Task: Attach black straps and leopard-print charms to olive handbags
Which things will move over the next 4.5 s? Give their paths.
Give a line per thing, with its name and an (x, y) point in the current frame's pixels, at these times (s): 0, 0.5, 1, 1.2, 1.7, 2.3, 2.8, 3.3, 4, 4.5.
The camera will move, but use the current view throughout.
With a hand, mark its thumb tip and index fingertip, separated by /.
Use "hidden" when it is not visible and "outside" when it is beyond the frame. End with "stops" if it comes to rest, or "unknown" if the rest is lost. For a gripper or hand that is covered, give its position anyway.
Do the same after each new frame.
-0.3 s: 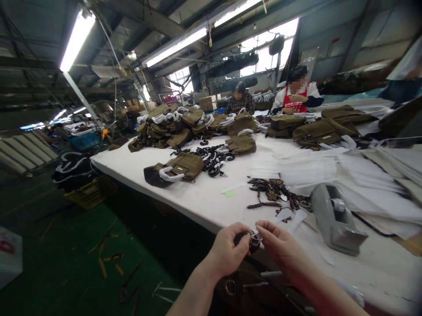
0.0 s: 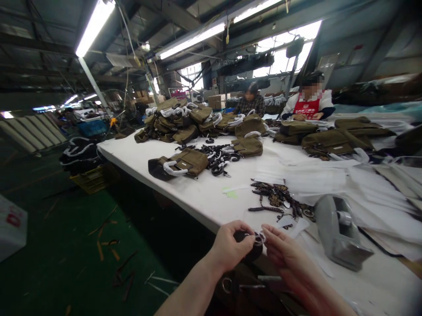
coiled black strap with white wrap: (251, 245) (251, 246) (248, 245) (247, 251) (246, 260) (247, 262) (247, 259) (248, 261) (253, 258) (249, 263)
left hand: (253, 236)/(253, 237) (248, 232)/(249, 235) (252, 242)/(250, 236) (248, 237)/(248, 234) (248, 247)/(243, 239) (242, 230)/(245, 246) (244, 231)/(247, 239) (244, 230)/(242, 236) (247, 239)/(254, 234) (237, 236)/(239, 232)
right hand: (262, 228)/(263, 232) (252, 237)/(256, 235) (256, 240)/(255, 232) (255, 250)/(248, 230) (249, 253)/(242, 240) (246, 253)/(245, 255) (252, 249)/(247, 247) (256, 248)/(250, 249) (261, 242)/(259, 253) (251, 250)/(247, 255)

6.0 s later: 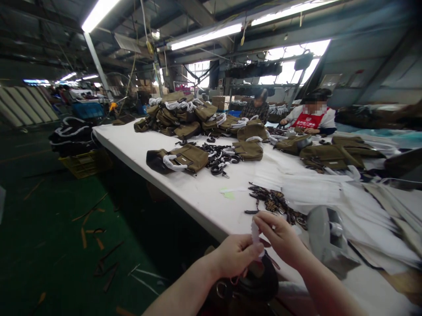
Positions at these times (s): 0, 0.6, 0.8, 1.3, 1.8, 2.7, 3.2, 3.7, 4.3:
coiled black strap with white wrap: (259, 275) (245, 254) (244, 255) (253, 261) (254, 262) (256, 270) (251, 260) (256, 271) (256, 275)
left hand: (262, 240)/(268, 253) (238, 218)/(248, 229) (238, 220)/(247, 232) (255, 225)/(256, 241) (246, 221)/(251, 235) (246, 225)/(262, 243) (239, 216)/(250, 228) (248, 221)/(255, 242) (252, 226)/(258, 242)
right hand: (254, 218)/(259, 232) (253, 230)/(259, 246) (258, 228)/(267, 244) (253, 223)/(261, 241) (326, 207)/(327, 229) (337, 236)/(291, 228) (300, 236)/(272, 231) (272, 258)/(261, 246) (269, 242)/(265, 255)

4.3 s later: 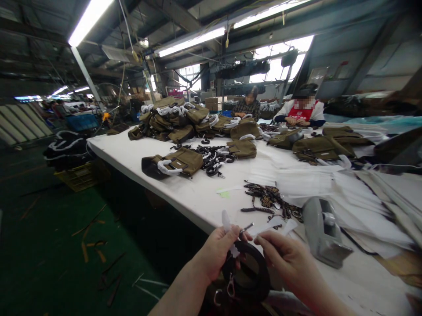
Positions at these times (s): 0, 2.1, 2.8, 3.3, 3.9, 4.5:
olive handbag with white-wrapped handles: (243, 306) (271, 310) (255, 297) (258, 291) (254, 294) (254, 298)
left hand: (239, 224)/(248, 239) (266, 285)/(251, 289) (243, 261)/(238, 267) (254, 282)/(256, 279) (247, 268)/(249, 276) (250, 276)/(253, 287)

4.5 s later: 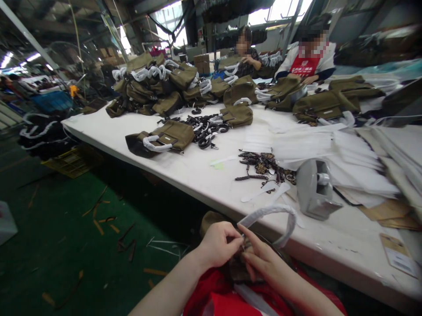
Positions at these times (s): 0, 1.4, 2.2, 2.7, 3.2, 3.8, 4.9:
left hand: (241, 239)/(244, 248) (239, 226)/(240, 232) (253, 248)/(259, 254) (257, 255)/(258, 263) (254, 255)/(250, 263) (240, 230)/(242, 227) (255, 271)/(250, 235)
right hand: (243, 251)/(238, 227) (256, 244)/(254, 224) (260, 258)/(254, 258) (257, 260)/(250, 261) (253, 257)/(247, 264) (257, 260)/(247, 256) (249, 223)/(243, 219)

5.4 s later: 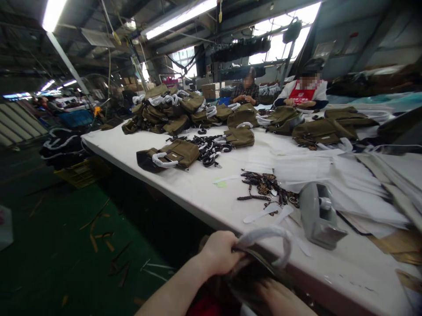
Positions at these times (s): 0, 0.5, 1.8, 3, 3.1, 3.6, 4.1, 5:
olive handbag with white-wrapped handles: (251, 272) (244, 277) (237, 283) (247, 279) (248, 282) (252, 288) (257, 290) (246, 285)
left hand: (247, 255)/(241, 257) (223, 238)/(222, 244) (216, 263)/(216, 263) (218, 249)/(220, 255) (219, 252)/(220, 258) (223, 259)/(226, 265) (230, 282)/(229, 265) (223, 274)/(229, 264)

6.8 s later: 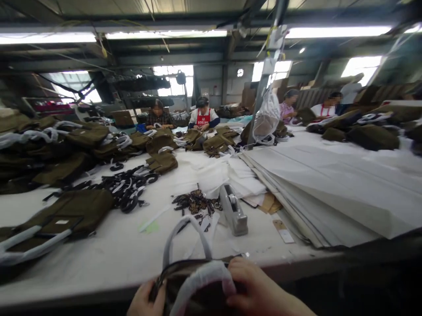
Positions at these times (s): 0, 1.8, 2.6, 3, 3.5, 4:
olive handbag with white-wrapped handles: (196, 290) hidden (156, 305) stops
leopard-print charm with braided cord: hidden (214, 215) (209, 289) (201, 297) (197, 306) outside
right hand: (229, 302)/(232, 295) (203, 200)/(205, 201) (210, 251)/(208, 244) (210, 256)/(207, 252) (215, 270)/(212, 278) (208, 300)/(198, 287)

